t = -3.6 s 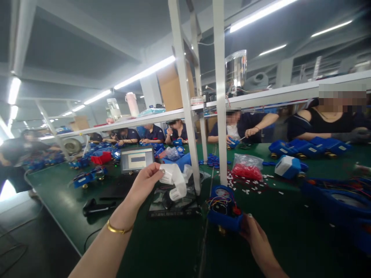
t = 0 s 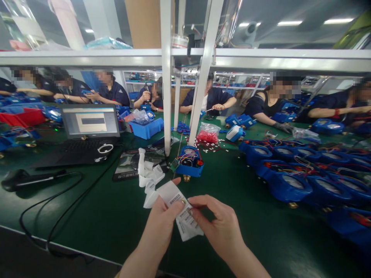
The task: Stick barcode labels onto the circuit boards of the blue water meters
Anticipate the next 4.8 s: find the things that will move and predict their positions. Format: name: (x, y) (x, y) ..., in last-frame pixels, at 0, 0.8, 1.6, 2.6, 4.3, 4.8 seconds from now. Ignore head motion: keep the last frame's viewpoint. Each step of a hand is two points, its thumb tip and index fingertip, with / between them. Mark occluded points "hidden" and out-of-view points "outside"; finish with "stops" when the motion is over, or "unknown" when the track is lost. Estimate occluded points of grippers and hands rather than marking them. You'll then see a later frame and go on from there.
white barcode label strip: (180, 208) (182, 204) (179, 191) (184, 196) hidden (170, 178)
blue water meter: (190, 163) (190, 163) (189, 162) (193, 163) hidden (176, 148)
blue water meter: (282, 184) (282, 184) (282, 184) (282, 184) (282, 184) (277, 175)
small barcode sticker: hidden (194, 193) (214, 154) (197, 167) hidden (175, 152)
left hand: (184, 201)/(175, 181) (177, 190)/(176, 183) (180, 163)/(180, 165) (186, 164)/(188, 164) unknown
right hand: (193, 209)/(187, 206) (204, 191)/(202, 192) (210, 165)/(214, 160) (205, 166)/(202, 166) (215, 165)/(216, 163) (262, 160)/(256, 162)

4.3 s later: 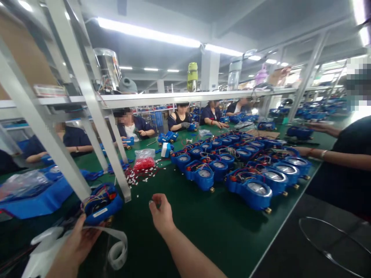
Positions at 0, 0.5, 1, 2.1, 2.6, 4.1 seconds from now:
white barcode label strip: hidden (89, 274) outside outside outside outside
blue water meter: (201, 175) (200, 177) (200, 199) (167, 224) (165, 231) (165, 231)
green circuit board: hidden hidden hidden hidden (152, 207) outside
right hand: (151, 203)/(152, 198) (187, 171)/(185, 174) (205, 197)/(195, 209) (132, 249)/(120, 234) (142, 209)/(137, 202) outside/(121, 271)

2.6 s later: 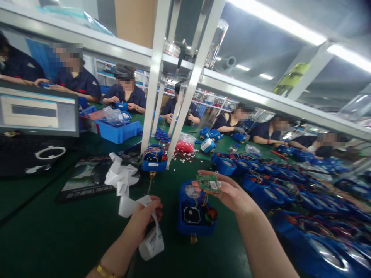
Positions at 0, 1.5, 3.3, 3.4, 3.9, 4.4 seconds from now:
white barcode label strip: (150, 232) (146, 230) outside outside outside outside
green circuit board: (209, 184) (190, 230) (197, 240) stops
left hand: (160, 200)/(159, 199) (150, 203)/(170, 197) (171, 274)/(177, 250) outside/(178, 253) outside/(174, 260) outside/(167, 258)
right hand: (214, 181)/(197, 172) (192, 257)/(183, 214) outside outside outside outside

